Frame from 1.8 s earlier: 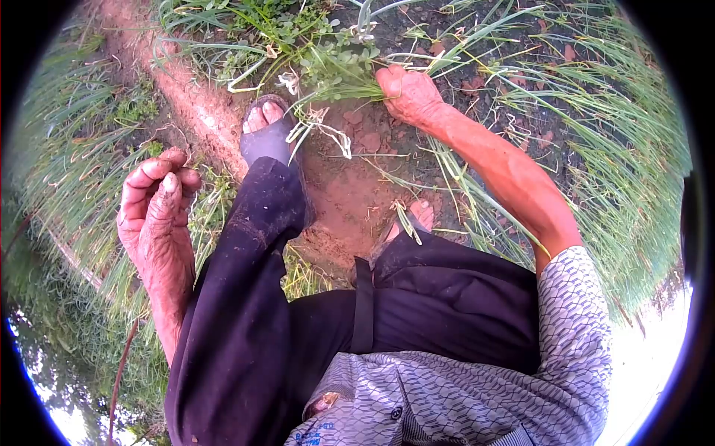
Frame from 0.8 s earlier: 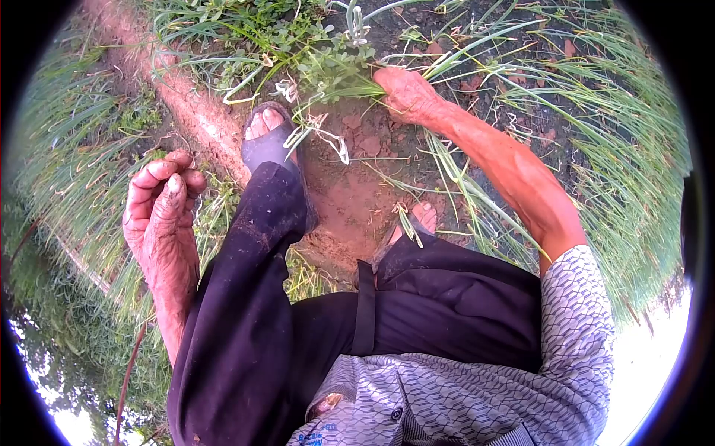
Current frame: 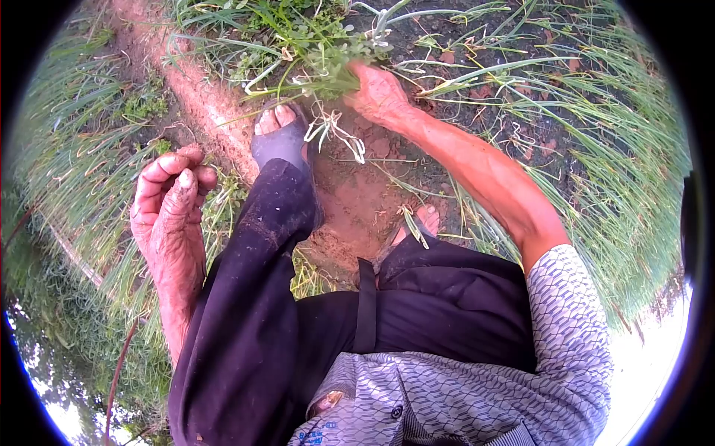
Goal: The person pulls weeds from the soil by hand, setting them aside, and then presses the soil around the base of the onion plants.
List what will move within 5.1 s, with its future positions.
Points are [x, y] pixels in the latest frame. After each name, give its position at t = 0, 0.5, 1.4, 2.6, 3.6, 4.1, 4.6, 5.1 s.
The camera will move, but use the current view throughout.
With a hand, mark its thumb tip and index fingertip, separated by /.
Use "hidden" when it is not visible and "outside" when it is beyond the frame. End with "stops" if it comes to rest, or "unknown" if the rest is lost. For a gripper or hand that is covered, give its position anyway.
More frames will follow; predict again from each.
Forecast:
bunch of green weeds with roots: [333, 83] [336, 66] [340, 59] [325, 52] [308, 26] [341, 9] [336, 9] [305, 83]
left hand: [184, 179]/[179, 158] [177, 183]/[172, 164] [180, 174]/[178, 154] [180, 171]/[177, 155] [174, 171]/[172, 154] [177, 169]/[173, 154] [180, 162]/[177, 148] [188, 159]/[182, 145]
right hand: [347, 94]/[347, 71] [350, 76]/[352, 72] [339, 83]/[353, 54] [326, 77]/[335, 52] [307, 49]/[308, 36] [322, 34]/[321, 33] [336, 41]/[344, 42] [332, 78]/[326, 69]

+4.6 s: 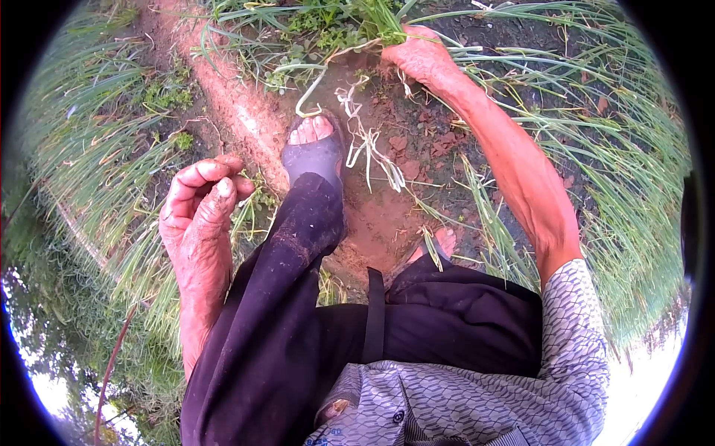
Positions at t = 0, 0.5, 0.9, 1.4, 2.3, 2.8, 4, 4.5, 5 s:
bunch of green weeds with roots: [387, 25] [346, 97] [331, 57] [325, 48] outside [636, 127] [600, 226] [600, 228] [592, 237]
left hand: [225, 184]/[220, 167] [235, 184]/[227, 166] [227, 186]/[221, 171] [224, 186]/[217, 174] [246, 179]/[238, 161] [275, 79]/[282, 73] [330, 37]/[315, 43] [328, 31]/[321, 38] [349, 47]/[341, 51]
right hand: [383, 59]/[390, 60] [373, 96]/[368, 86] [369, 57]/[359, 39] [365, 51]/[356, 39] [382, 2]/outside [604, 129]/[601, 105] [581, 231]/[590, 202] [574, 229]/[583, 210] [564, 238]/[580, 214]

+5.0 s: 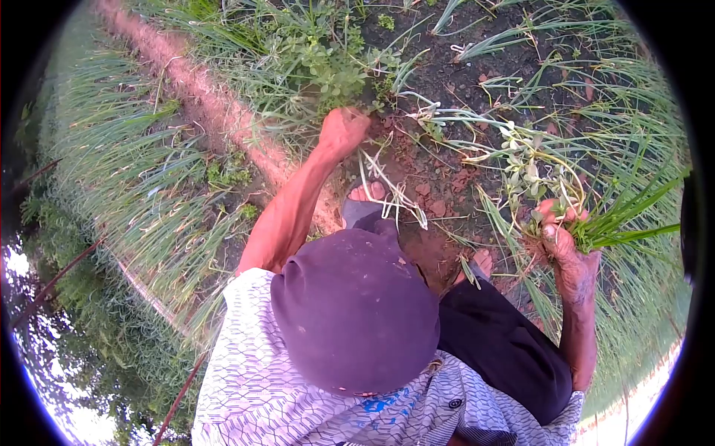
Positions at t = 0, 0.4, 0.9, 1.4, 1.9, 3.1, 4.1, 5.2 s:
bunch of green weeds with roots: [572, 223] [562, 221] [558, 220] [562, 223] [560, 221] [556, 217] [551, 216] [549, 214]
clump of thin wispy grass: [279, 95] [279, 95] [279, 95] [279, 95] [272, 102] [257, 92] [268, 82] [271, 83]
left hand: [365, 122]/[361, 125] [268, 156]/[264, 157] [293, 153]/[284, 143] [279, 151]/[275, 149] [280, 134]/[268, 119] [267, 120]/[261, 114] [278, 123]/[273, 124] [284, 121]/[279, 107]
right hand: [545, 232]/[558, 208] [538, 233]/[551, 206] [534, 231]/[549, 207] [541, 232]/[555, 207] [538, 228]/[553, 207] [535, 228]/[549, 209] [530, 225]/[545, 211] [525, 223]/[541, 209]

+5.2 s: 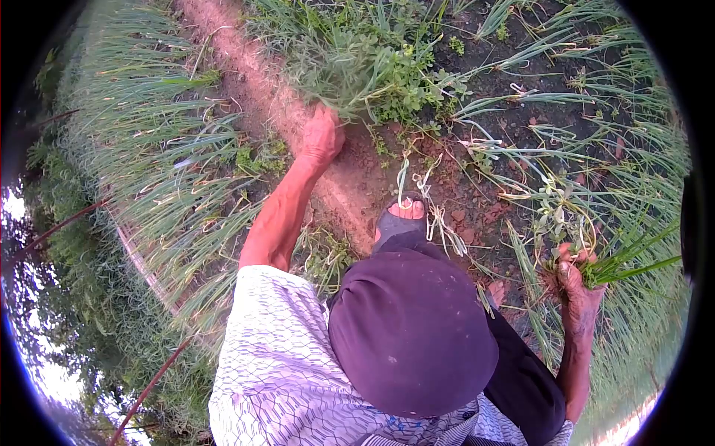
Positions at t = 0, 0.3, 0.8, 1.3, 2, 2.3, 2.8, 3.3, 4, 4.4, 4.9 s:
bunch of green weeds with roots: [581, 262] [579, 259] [578, 258] [574, 255] [573, 257] [572, 255] [574, 257] [575, 255] [568, 246] stops
clump of thin wispy grass: [338, 78] [324, 66] [327, 64] [327, 70] [338, 77] [323, 73] [333, 50] [333, 60] [328, 69] [316, 60] [354, 91]
left hand: [338, 120]/[335, 104] [322, 103]/[311, 91] [317, 94]/[318, 90] [317, 108]/[318, 98] [322, 123]/[325, 113] [295, 108]/[296, 99] [317, 80]/[317, 70] [305, 68]/[302, 69] [303, 93]/[300, 83] [280, 77]/[278, 69] [323, 136]/[331, 124]
right hand: [562, 267]/[575, 257] [556, 264]/[569, 256] [556, 262]/[571, 252] [553, 261]/[566, 249] [552, 262]/[564, 251] [551, 259]/[563, 248] [553, 261]/[564, 252] [553, 259]/[564, 252] [547, 250]/[556, 243] stops

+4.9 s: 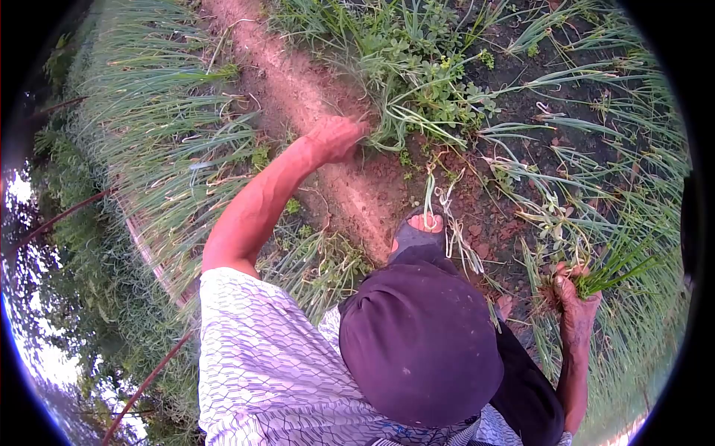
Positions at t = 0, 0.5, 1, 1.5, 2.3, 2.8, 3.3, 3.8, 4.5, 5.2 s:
bunch of green weeds with roots: [579, 277] [578, 277] [578, 273] [567, 197] [205, 195] hidden hidden hidden hidden hidden
clump of thin wispy grass: [382, 98] [359, 62] [356, 70] [367, 108] [222, 178] hidden hidden hidden hidden hidden
left hand: [348, 143]/[356, 131] [323, 66]/[325, 59] [324, 86]/[321, 84] [393, 137]/[401, 130] [196, 215]/[172, 196] [230, 152]/[229, 142] [388, 151]/[386, 134] [375, 154]/[375, 142] [373, 156]/[369, 136] [338, 139]/[320, 126]
right hand: [560, 277]/[569, 273] [559, 277]/[566, 271] [558, 275]/[565, 270] [549, 218]/[539, 192] [441, 202]/[423, 168] [569, 166]/[553, 147] [542, 247]/[539, 236] [561, 291]/[556, 279] [568, 322]/[569, 309] [589, 438]/[598, 428]

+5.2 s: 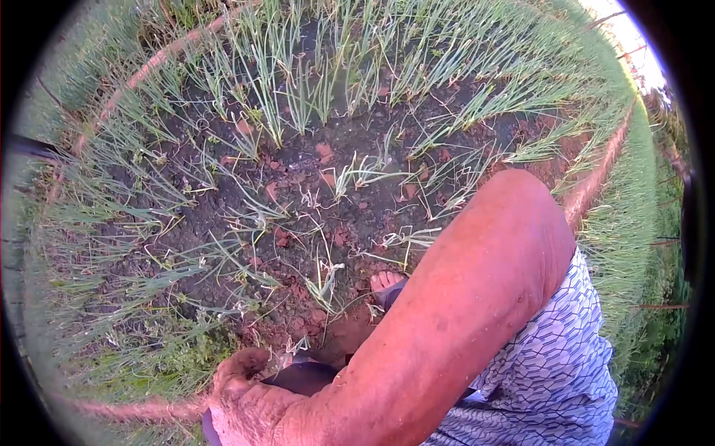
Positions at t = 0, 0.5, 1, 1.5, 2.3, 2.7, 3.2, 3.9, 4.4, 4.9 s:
small green weed sprigs: hidden hidden hidden hidden [356, 97] [357, 94] [392, 103] [426, 100] [419, 98] [400, 64]
left hand: [230, 403]/[224, 407] [149, 385]/[132, 382] [228, 173]/[233, 163] [291, 163]/[285, 163] [314, 173]/[288, 175] stops
right hand: [267, 418]/[255, 403] [394, 392]/[378, 367] [456, 161]/[451, 151] [439, 123]/[433, 122] [358, 100]/[356, 105] [358, 111]/[360, 108] [390, 107]/[394, 106] [422, 106]/[424, 102] [412, 104]/[417, 100] [392, 68]/[392, 69]

